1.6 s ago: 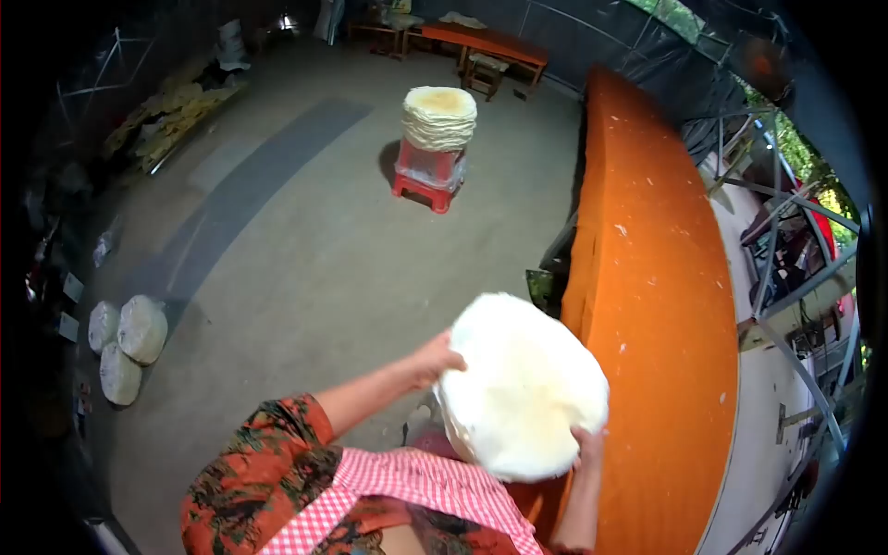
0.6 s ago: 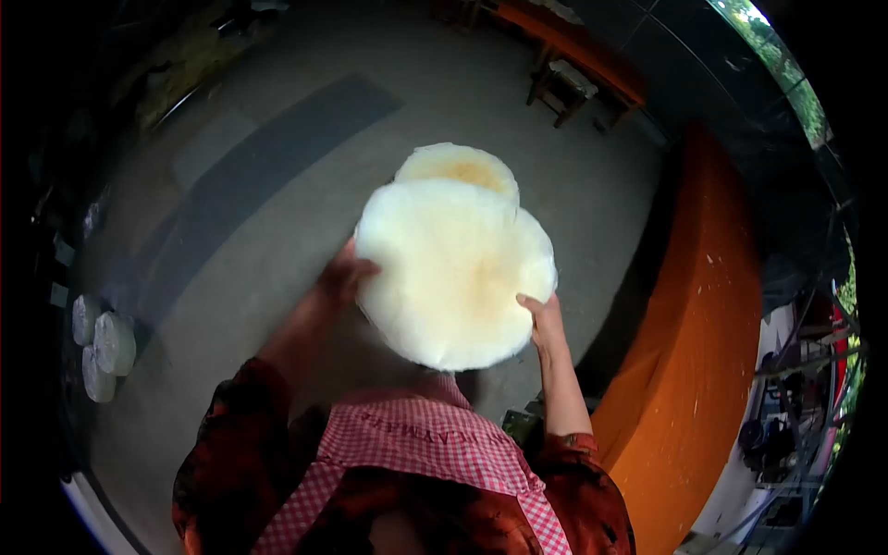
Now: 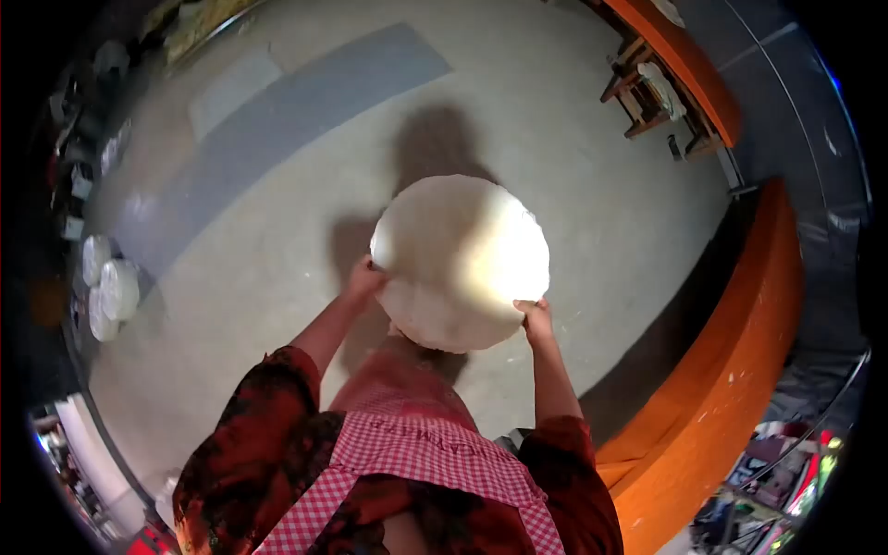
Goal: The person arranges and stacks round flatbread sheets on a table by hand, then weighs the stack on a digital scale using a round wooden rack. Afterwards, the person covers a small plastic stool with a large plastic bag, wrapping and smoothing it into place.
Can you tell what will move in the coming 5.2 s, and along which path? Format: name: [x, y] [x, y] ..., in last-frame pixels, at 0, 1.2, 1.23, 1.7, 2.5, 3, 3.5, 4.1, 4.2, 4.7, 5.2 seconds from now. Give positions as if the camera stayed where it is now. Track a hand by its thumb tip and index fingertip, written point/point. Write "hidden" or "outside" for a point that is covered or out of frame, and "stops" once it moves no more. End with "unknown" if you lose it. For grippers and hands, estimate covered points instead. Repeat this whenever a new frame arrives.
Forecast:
small stack of round flatbread sheets: [461, 262] [447, 238] stops
round slatted wooden rack: hidden hidden hidden outside outside outside outside [147, 516] [144, 514] [129, 509] [166, 515]
left hand: [389, 274]/[387, 261] [383, 539]/[378, 547] [384, 537]/[379, 545] outside outside outside outside [171, 550]/[170, 547] [155, 535]/[156, 529] [117, 503]/[116, 498] [136, 498]/[137, 494]
right hand: [515, 301]/[520, 289] [364, 347]/[355, 326] [338, 367]/[329, 347] [207, 474]/[207, 466] outside outside outside [161, 530]/[159, 525] [158, 530]/[156, 525] [151, 538]/[151, 530] [185, 548]/[187, 542]

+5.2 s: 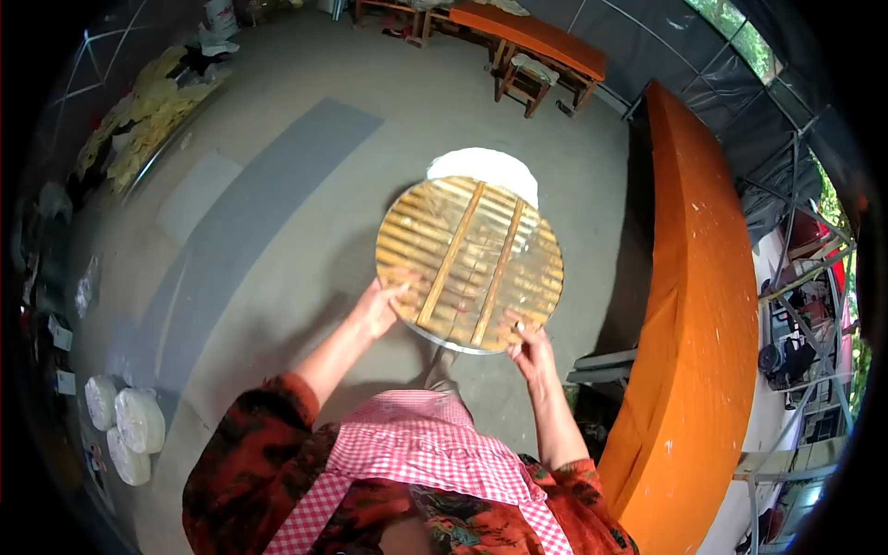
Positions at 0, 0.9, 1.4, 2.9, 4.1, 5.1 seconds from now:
round slatted wooden rack: [469, 264] [480, 196] [482, 220] [478, 208] stops
large clear plastic bag: hidden hidden [434, 223] [446, 173] [446, 188] [454, 172]
left hand: [405, 287]/[407, 272] [447, 204]/[429, 183] [416, 238]/[411, 243] [439, 175]/[436, 175] [422, 177]/[420, 181] [437, 173]/[435, 173]
right hand: [520, 324]/[513, 310] [479, 172]/[492, 157] [464, 204]/[474, 186] [481, 182]/[481, 173] [477, 192]/[475, 196] [474, 174]/[480, 174]

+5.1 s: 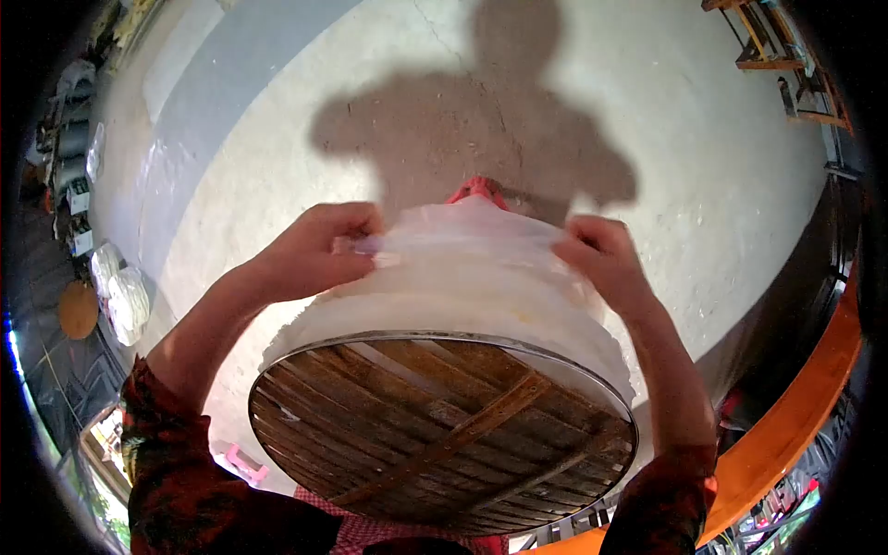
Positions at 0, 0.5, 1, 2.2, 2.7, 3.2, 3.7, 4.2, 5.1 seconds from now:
tall stack of round flatbread sheets: [451, 302] [451, 302] [451, 302] [451, 302] [451, 302] [451, 302] [451, 302] [451, 302] [458, 368]
round slatted wooden rack: [443, 433] [443, 433] [443, 433] [443, 433] [443, 433] [443, 433] [443, 433] [443, 433] [463, 427]
large clear plastic bag: [465, 243] [462, 248] [482, 237] [433, 360] [432, 384] [444, 433] [417, 414] outside outside
left hand: [373, 258]/[364, 256] [316, 330]/[312, 333] [287, 365]/[299, 376] [252, 380]/[228, 384] [237, 428]/[239, 423] [220, 455]/[227, 453] [235, 433]/[228, 413] outside [237, 552]/outside
right hand: [548, 257]/[568, 264] [573, 394]/[567, 387] [557, 449]/[557, 442] [659, 357]/[658, 357] [568, 458]/[563, 445] outside/[480, 549] outside outside outside

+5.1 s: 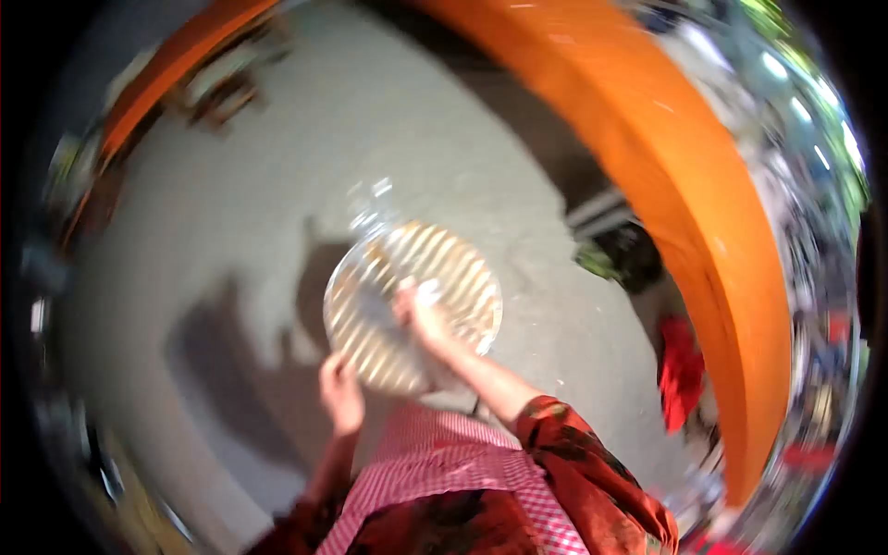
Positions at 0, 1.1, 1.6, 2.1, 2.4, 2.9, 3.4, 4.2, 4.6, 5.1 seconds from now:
tall stack of round flatbread sheets: [412, 312] [546, 528] outside outside outside outside outside [706, 550] [696, 547] [696, 547]
round slatted wooden rack: [412, 308] [556, 545] outside outside outside outside outside [706, 550] [696, 546] [696, 546]
large clear plastic bag: [412, 298] outside outside outside outside outside outside [714, 553] [703, 549] [705, 547]
left hand: [355, 371]/[353, 357] [566, 532]/[566, 529] outside outside outside outside [707, 548]/[705, 546] [711, 549]/[715, 542] [711, 535]/[710, 533] [711, 534]/[712, 532]
right hand: [409, 281]/[403, 309] outside outside outside outside outside outside outside outside [708, 549]/[707, 549]

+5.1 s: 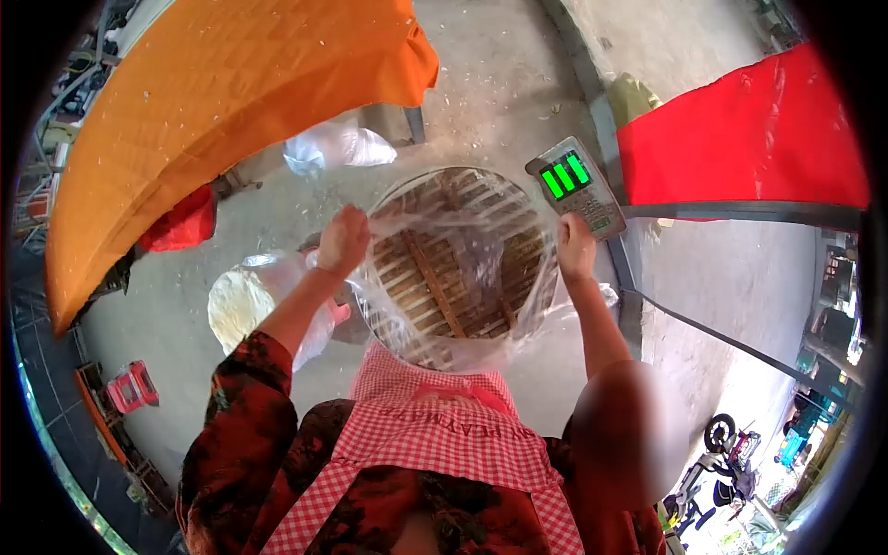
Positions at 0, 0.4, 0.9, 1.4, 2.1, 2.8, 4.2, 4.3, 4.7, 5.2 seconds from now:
round slatted wooden rack: [454, 268] [454, 268] [454, 268] [454, 268] [454, 268] [454, 268] [435, 250] [404, 203] [328, 28] [321, 18]
large clear plastic bag: [458, 257] [456, 328] [450, 337] [433, 338] [403, 225] [377, 272] hidden hidden [390, 311] [390, 311]
left hand: [370, 230]/[361, 224] [377, 203]/[367, 209] [349, 293]/[366, 272] [350, 330]/[362, 321] [355, 287]/[354, 282] [366, 206]/[368, 216] [302, 250]/[309, 249] [241, 217]/[256, 214] [239, 295]/[248, 293] [280, 323]/[288, 322]
right hand: [555, 221]/[560, 219] [536, 202]/[535, 215] [548, 304]/[555, 278] [529, 336]/[524, 334] [546, 304]/[542, 308] [570, 233]/[570, 229] [546, 292]/[553, 259] [523, 250]/[532, 221] [367, 35]/[369, 33] [385, 249]/[385, 242]

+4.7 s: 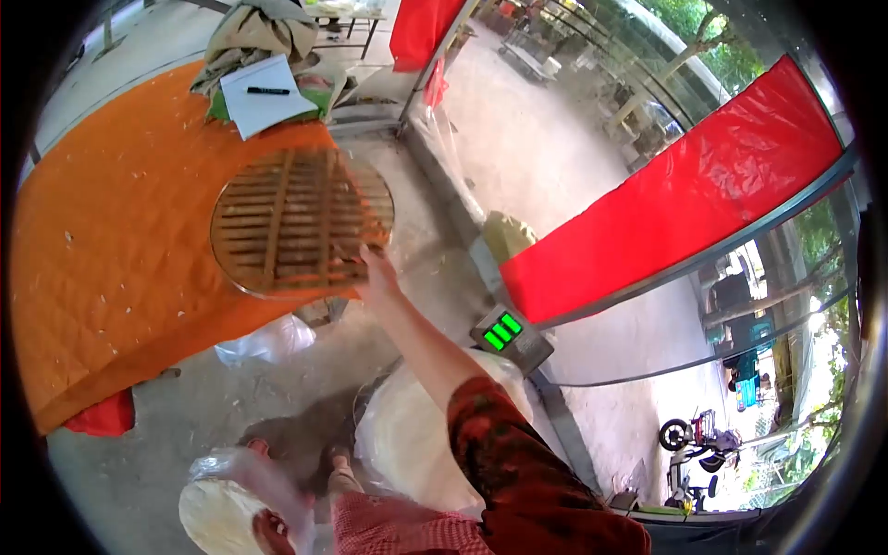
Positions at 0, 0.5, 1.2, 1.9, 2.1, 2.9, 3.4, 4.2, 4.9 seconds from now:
round slatted wooden rack: [302, 222] [285, 202] stops
left hand: [261, 514]/[265, 509] [328, 529]/[331, 525] [484, 550]/[483, 552] outside outside unknown
right hand: [364, 245]/[360, 239] [436, 436]/[434, 432] [558, 499]/[554, 496] [497, 488]/[497, 467] [498, 491]/[498, 469] [486, 549]/[479, 546] outside [274, 539]/[278, 529] outside

